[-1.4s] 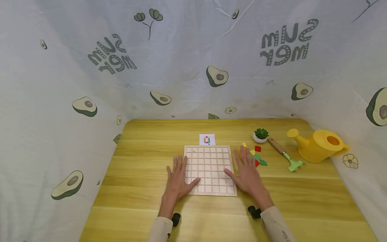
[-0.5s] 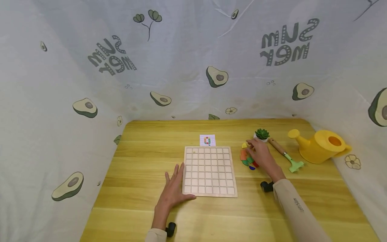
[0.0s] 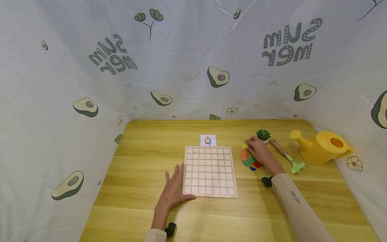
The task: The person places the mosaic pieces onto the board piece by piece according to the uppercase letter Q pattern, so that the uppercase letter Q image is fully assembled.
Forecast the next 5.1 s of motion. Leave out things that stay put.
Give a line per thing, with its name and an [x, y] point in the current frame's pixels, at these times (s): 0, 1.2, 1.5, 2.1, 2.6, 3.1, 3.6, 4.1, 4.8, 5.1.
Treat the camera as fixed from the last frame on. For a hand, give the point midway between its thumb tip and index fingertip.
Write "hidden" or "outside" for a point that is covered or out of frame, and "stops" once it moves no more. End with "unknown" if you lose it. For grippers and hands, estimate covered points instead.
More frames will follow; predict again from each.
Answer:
yellow quarter-circle mosaic piece: [245, 146] [244, 145] [243, 146] [234, 149] [221, 151] [212, 153] [204, 155] stops
right hand: [253, 146] [254, 146] [252, 145] [242, 146] [231, 149] [220, 152] [213, 153] [210, 155] stops

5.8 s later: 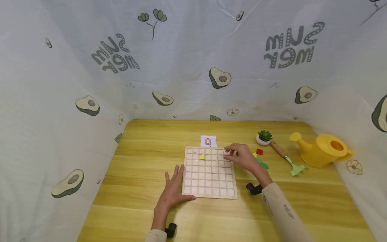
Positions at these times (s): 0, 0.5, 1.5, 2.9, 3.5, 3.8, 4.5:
red square mosaic piece: [259, 152] [259, 152] [260, 152] [260, 153] [259, 152] [254, 150] [234, 152]
right hand: [232, 154] [262, 153] [270, 152] [271, 153] [270, 151] [265, 149] [244, 150]

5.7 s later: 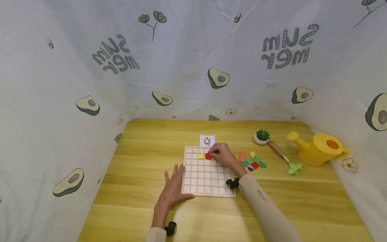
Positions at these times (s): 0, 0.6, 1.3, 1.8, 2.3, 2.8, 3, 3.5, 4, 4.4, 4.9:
right hand: [216, 155] [214, 155] [211, 155] [210, 157] [210, 157] [222, 154] [234, 153] [259, 156] [261, 156] [260, 156] [258, 155]

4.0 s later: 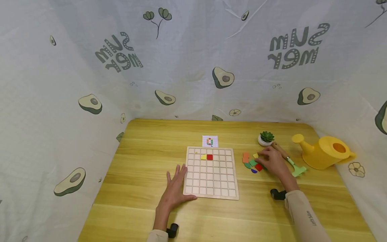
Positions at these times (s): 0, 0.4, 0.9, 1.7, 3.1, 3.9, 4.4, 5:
yellow quarter-circle mosaic piece: [256, 155] [254, 154] [252, 154] [242, 152] [243, 154] [238, 155] [227, 157] [219, 157]
orange square mosaic piece: [246, 155] [246, 155] [246, 155] [237, 154] stops
right hand: [265, 158] [264, 158] [261, 157] [249, 154] [251, 154] [247, 154] [235, 156] [226, 156]

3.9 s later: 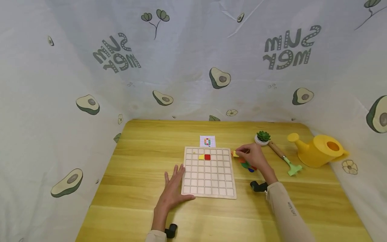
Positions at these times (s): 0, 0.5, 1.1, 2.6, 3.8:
yellow quarter-circle mosaic piece: [235, 154] [225, 156] [216, 157] stops
right hand: [244, 153] [233, 155] [223, 155] [220, 158] [246, 159]

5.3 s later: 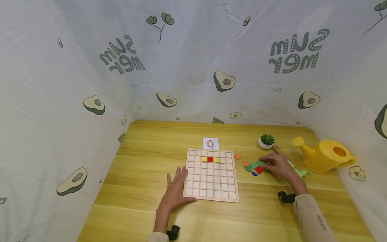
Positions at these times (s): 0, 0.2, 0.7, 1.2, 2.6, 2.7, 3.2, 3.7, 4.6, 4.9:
green square mosaic piece: [260, 163] [260, 163] [260, 164] [261, 164] [261, 164] [259, 163] [251, 166] [241, 166] [221, 166] [218, 166]
right hand: [269, 164] [269, 164] [269, 167] [270, 167] [271, 162] [270, 162] [261, 164] [250, 164] [230, 164] [227, 164]

